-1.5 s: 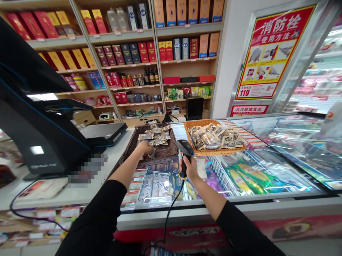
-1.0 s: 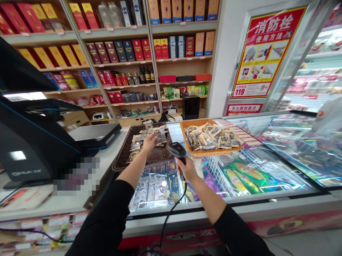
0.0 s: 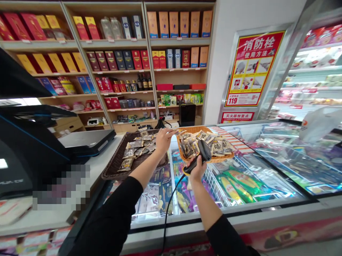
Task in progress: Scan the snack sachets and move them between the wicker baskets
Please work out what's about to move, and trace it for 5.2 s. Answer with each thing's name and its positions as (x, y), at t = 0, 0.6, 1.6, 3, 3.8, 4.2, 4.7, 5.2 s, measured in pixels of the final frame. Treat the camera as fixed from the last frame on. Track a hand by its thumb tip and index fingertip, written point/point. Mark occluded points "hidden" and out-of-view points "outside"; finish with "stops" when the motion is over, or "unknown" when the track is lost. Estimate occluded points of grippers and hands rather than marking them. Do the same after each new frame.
black barcode scanner: (202, 154) (200, 153) (177, 159) (206, 154) (185, 158) stops
left hand: (171, 134)/(176, 131) (169, 139)/(171, 137) unknown
right hand: (199, 155)/(197, 155) (195, 156)/(190, 158) (175, 163)/(174, 168) (203, 155)/(200, 155) (180, 164)/(178, 170) (181, 165)/(177, 172) (180, 164)/(178, 172) (180, 162)/(178, 165)

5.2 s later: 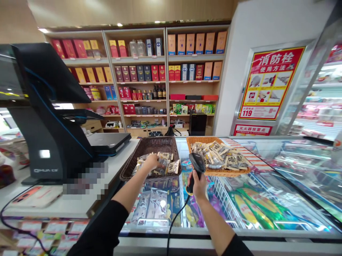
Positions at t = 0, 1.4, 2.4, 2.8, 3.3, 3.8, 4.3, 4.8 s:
black barcode scanner: (197, 166) (197, 163) (213, 160) (192, 160) (194, 162) (189, 163) (186, 163) (185, 164)
clear snack sachet: (162, 160) (173, 147) hidden hidden hidden hidden hidden hidden
clear snack sachet: (173, 167) (173, 167) (173, 167) (173, 167) (175, 168) (165, 149) (170, 151) (171, 152)
left hand: (163, 164)/(160, 162) (171, 146)/(171, 144) (182, 137)/(181, 142) (173, 172)/(175, 164) (173, 174)/(174, 168) (166, 150)/(166, 154) (170, 155)/(169, 151) (167, 157)/(168, 153)
right hand: (194, 170)/(191, 173) (194, 168)/(193, 172) (209, 163)/(204, 170) (189, 164)/(188, 167) (191, 165)/(189, 166) (187, 168)/(187, 174) (185, 170)/(183, 172) (185, 171)/(182, 172)

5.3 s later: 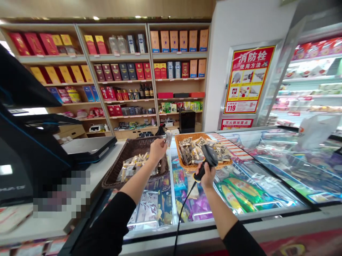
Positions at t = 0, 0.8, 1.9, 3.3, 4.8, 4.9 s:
black barcode scanner: (208, 159) (195, 159) (173, 162) (222, 156) (210, 158) (204, 159)
clear snack sachet: hidden hidden (156, 150) (199, 141) hidden hidden
left hand: (166, 144)/(167, 141) (157, 147)/(158, 146) (154, 156)/(155, 154) (195, 142)/(197, 141) (179, 148)/(178, 146) (163, 155)/(162, 154)
right hand: (205, 162)/(202, 162) (192, 162)/(189, 161) (171, 169)/(170, 170) (220, 157)/(216, 157) (208, 161)/(205, 159) (201, 162)/(198, 160)

